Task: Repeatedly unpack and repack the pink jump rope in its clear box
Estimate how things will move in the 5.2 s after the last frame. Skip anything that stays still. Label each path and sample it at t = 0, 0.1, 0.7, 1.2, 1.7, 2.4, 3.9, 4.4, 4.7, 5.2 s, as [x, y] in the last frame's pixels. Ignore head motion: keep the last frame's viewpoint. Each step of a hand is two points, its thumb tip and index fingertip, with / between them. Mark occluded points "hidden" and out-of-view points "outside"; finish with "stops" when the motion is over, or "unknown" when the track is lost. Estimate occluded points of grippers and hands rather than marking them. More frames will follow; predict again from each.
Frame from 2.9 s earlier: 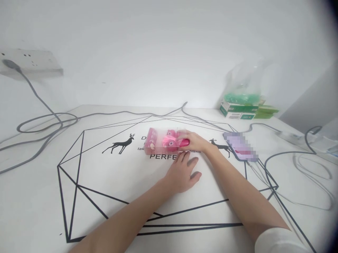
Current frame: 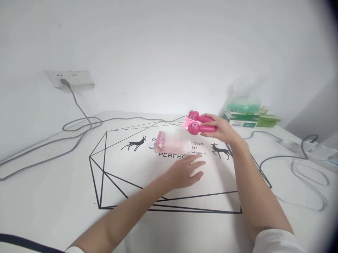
pink jump rope: [199, 124] [199, 123] [186, 128] [181, 131] [177, 131] [176, 134] [177, 142] stops
left hand: [201, 172]/[205, 164] [197, 164]/[202, 158] [182, 130]/[172, 123] [178, 134]/[169, 125] unknown
right hand: [201, 134]/[199, 129] [201, 134]/[198, 128] [189, 138]/[185, 133] [184, 141]/[182, 124] [184, 130]/[181, 121] [182, 131]/[179, 130] [175, 150]/[172, 146] [173, 150]/[172, 145] [174, 151]/[172, 145] [179, 152]/[175, 149]

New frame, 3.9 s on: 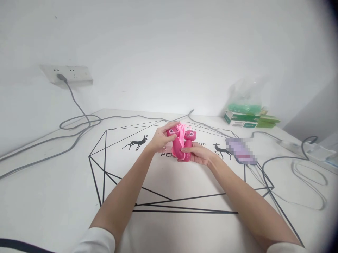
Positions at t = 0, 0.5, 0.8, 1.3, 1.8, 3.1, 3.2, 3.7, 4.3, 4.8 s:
left hand: [177, 136]/[180, 124] [180, 133]/[176, 122] [180, 132]/[178, 124] [176, 133]/[175, 122] [173, 132]/[172, 119] [172, 124]/[175, 118] [164, 120]/[173, 117] [163, 120]/[173, 118] [180, 131]/[178, 122] [178, 132]/[177, 127]

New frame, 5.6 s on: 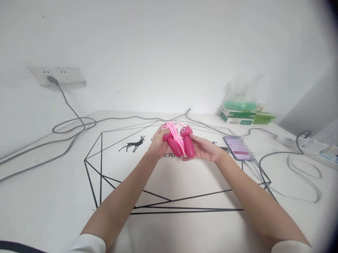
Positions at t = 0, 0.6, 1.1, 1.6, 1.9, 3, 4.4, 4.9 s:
pink jump rope: [179, 141] [181, 143] [184, 143] [201, 136] [202, 135] [200, 136] [198, 136] [198, 142]
left hand: [173, 129]/[171, 125] [179, 131]/[177, 125] [180, 128]/[176, 123] [185, 148]/[187, 144] [189, 156]/[193, 155] [192, 150]/[192, 137] [181, 144]/[182, 137] [181, 145]/[183, 138]
right hand: [189, 134]/[179, 140] [178, 152]/[176, 146] [181, 151]/[178, 146] [198, 140]/[196, 138] [199, 138]/[198, 137] [195, 139]/[195, 139] [192, 140]/[194, 140] [195, 147]/[195, 146]

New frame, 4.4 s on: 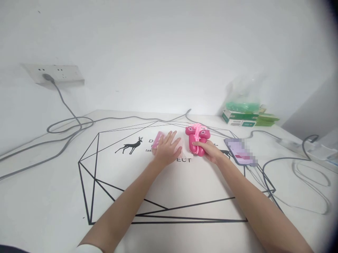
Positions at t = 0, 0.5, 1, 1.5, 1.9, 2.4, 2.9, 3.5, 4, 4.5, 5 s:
pink jump rope: [197, 139] [198, 145] [200, 146] [196, 147] [192, 148] [191, 150] [188, 148] [186, 148] [187, 147] [184, 147] [181, 147]
left hand: [180, 147]/[181, 140] [180, 148]/[181, 141] [186, 151]/[182, 140] stops
right hand: [191, 143]/[193, 143] [194, 151]/[194, 149] [197, 154]/[199, 151] [193, 152]/[198, 153] [189, 149]/[193, 152] [188, 146]/[187, 138] [186, 141]/[186, 143] [198, 136]/[193, 135] [199, 132]/[191, 132] [198, 136]/[192, 135] [195, 135]/[186, 134]

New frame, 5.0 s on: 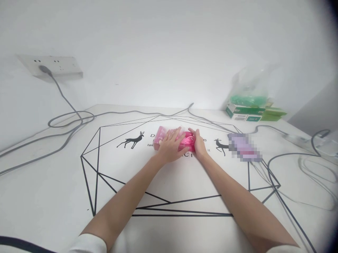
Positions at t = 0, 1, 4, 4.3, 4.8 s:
pink jump rope: [184, 141] [181, 142] [173, 140] [174, 140] [172, 138]
left hand: [189, 148]/[186, 134] [188, 148]/[187, 131] [174, 146]/[172, 135] [185, 151]/[183, 137] [189, 145]/[187, 135]
right hand: [199, 129]/[189, 128] [188, 133]/[187, 129] [193, 126]/[183, 130] stops

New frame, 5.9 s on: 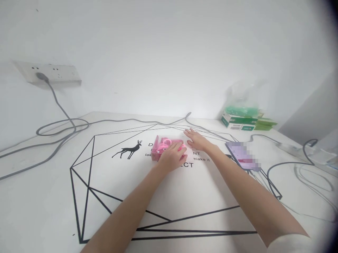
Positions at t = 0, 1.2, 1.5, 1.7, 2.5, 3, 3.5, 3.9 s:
right hand: [189, 142]/[183, 133] [188, 148]/[184, 141] [192, 147]/[184, 141] [189, 150]/[183, 142] [195, 141]/[190, 138] [189, 147]/[183, 142] stops

